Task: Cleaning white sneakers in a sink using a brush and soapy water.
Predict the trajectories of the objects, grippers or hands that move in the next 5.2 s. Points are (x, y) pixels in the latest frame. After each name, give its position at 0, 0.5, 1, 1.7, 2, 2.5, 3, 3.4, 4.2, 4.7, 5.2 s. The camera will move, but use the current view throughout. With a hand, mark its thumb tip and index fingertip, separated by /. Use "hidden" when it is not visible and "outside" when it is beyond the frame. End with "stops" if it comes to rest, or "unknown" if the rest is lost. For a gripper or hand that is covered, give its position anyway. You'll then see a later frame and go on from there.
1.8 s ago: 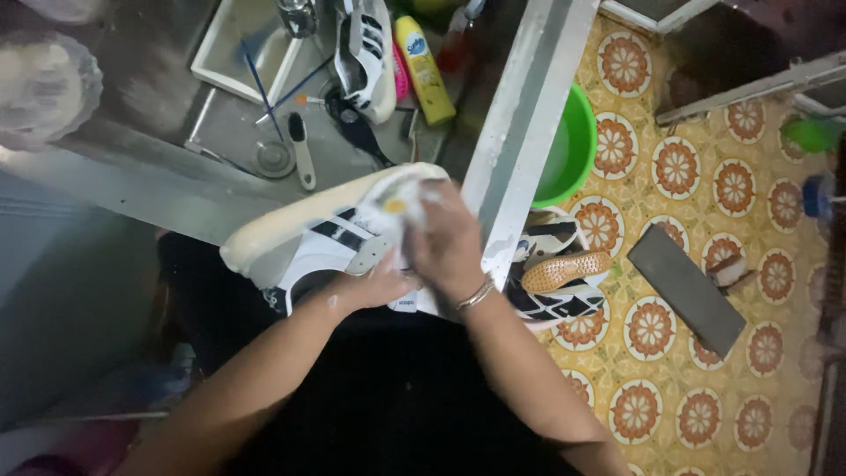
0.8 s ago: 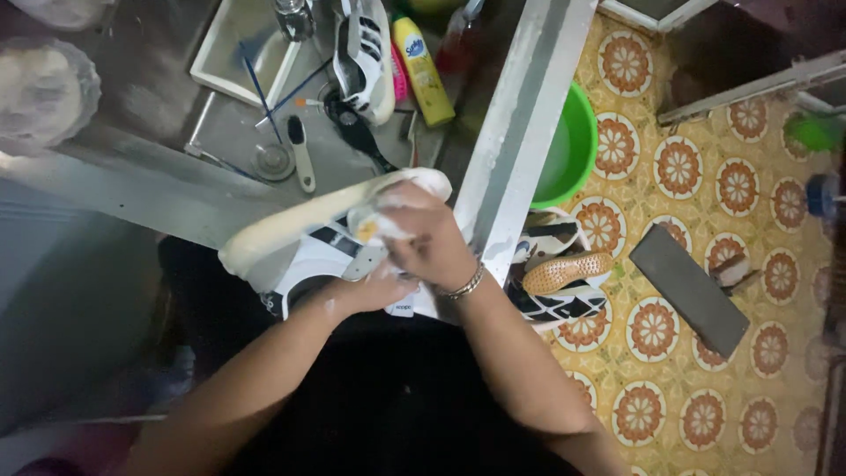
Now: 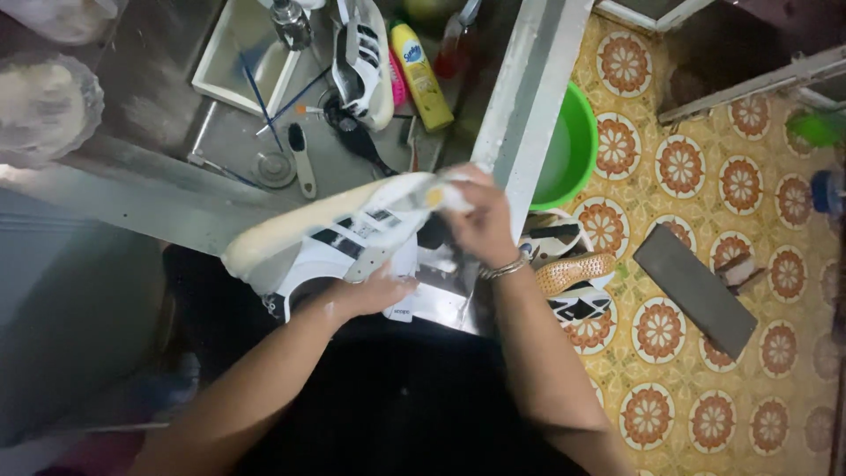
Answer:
white sneaker with black stripes: (336, 242) (326, 239) (337, 244) (339, 244) (339, 243) (330, 238) (327, 241) (341, 244) (308, 206) (291, 211) (289, 209)
yellow and green sponge: (438, 197) (385, 213) (441, 192) (439, 191) (437, 193) (395, 217) (436, 196) (392, 222) (433, 143) (318, 139) (318, 139)
orange-handled scrub brush: (411, 139) (411, 139) (411, 139) (411, 139) (411, 139) (411, 139) (411, 139) (411, 139) (411, 139) (411, 139) (384, 126)
left hand: (414, 285)/(393, 248) (409, 293)/(408, 282) (419, 286)/(400, 247) (415, 289)/(404, 252) (415, 287)/(420, 269) (413, 285)/(408, 260) (394, 294)/(398, 245) (342, 229)/(376, 218) (255, 201)/(291, 176) (232, 184)/(309, 172) (234, 176)/(310, 167)
right hand: (429, 215)/(423, 199) (407, 218)/(403, 199) (432, 209)/(426, 194) (429, 209)/(423, 194) (431, 212)/(424, 193) (419, 215)/(417, 199) (437, 212)/(430, 198) (430, 224)/(421, 210) (431, 165)/(427, 144) (386, 167)/(403, 157) (401, 144)/(407, 139)

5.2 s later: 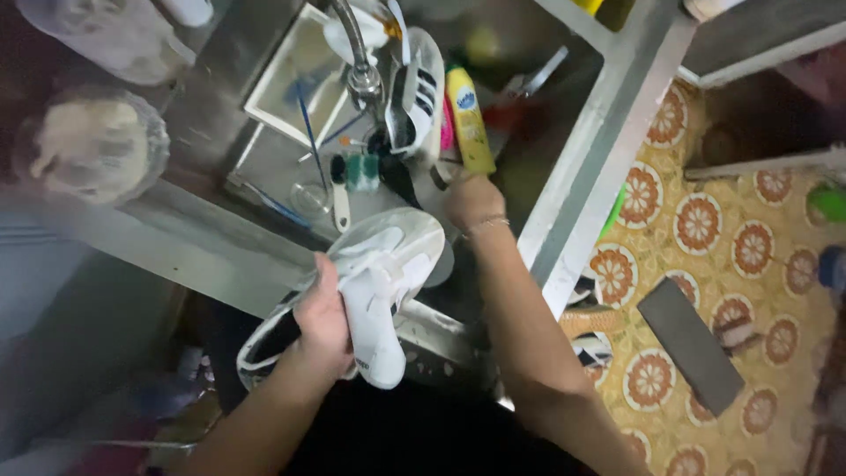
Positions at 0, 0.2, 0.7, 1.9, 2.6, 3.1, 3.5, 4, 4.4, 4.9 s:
white sneaker with black stripes: (362, 286) (367, 284) (372, 303) (376, 296) (387, 321) (380, 316) stops
orange-handled scrub brush: (443, 176) hidden hidden (477, 282) (481, 302) (449, 313) (482, 301) (458, 310) (481, 305) (497, 283)
left hand: (316, 252)/(385, 240) (322, 250)/(388, 236) (330, 255)/(401, 246) (388, 285)/(415, 265) (464, 371)/(465, 299) (465, 372)/(459, 302) (467, 370)/(457, 299) (469, 373)/(467, 298) stops
right hand: (455, 194)/(459, 187) (447, 256)/(449, 248) (423, 285)/(412, 260) (493, 303)/(503, 293) (483, 322)/(492, 306) (485, 314)/(496, 305) (482, 325)/(492, 316) (492, 314)/(500, 303) (490, 326)/(498, 306) (506, 306)/(511, 293)

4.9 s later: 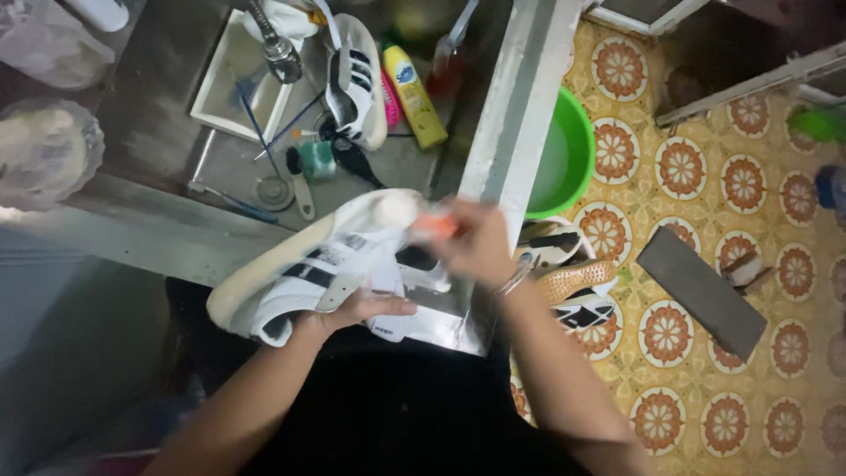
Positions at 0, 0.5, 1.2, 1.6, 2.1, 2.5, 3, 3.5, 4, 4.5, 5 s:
white sneaker with black stripes: (317, 268) (321, 247) (334, 259) (334, 262) (338, 259) (336, 254) (338, 262) (336, 264) (339, 265) (342, 264) (334, 259)
orange-handled scrub brush: (418, 217) (423, 217) (429, 210) (393, 244) (430, 212) (424, 226) (435, 216) (408, 240) (411, 223) (436, 205) (426, 227)
left hand: (409, 313)/(400, 247) (330, 238)/(369, 220) (283, 217)/(363, 206) (289, 212)/(369, 206) (292, 208)/(368, 206) (294, 209)/(370, 210) (296, 212)/(371, 217) (298, 214)/(374, 219) (302, 218)/(376, 222) (307, 219)/(378, 220) (277, 206)/(373, 209)
right hand: (430, 237)/(433, 225) (422, 240)/(436, 232) (425, 232)/(435, 220) (419, 243)/(429, 225) (424, 238)/(438, 227) (429, 245)/(438, 234) (426, 242)/(436, 231) (415, 251)/(425, 236) (431, 232)/(440, 214) (442, 228)/(450, 213) (418, 249)/(433, 240)

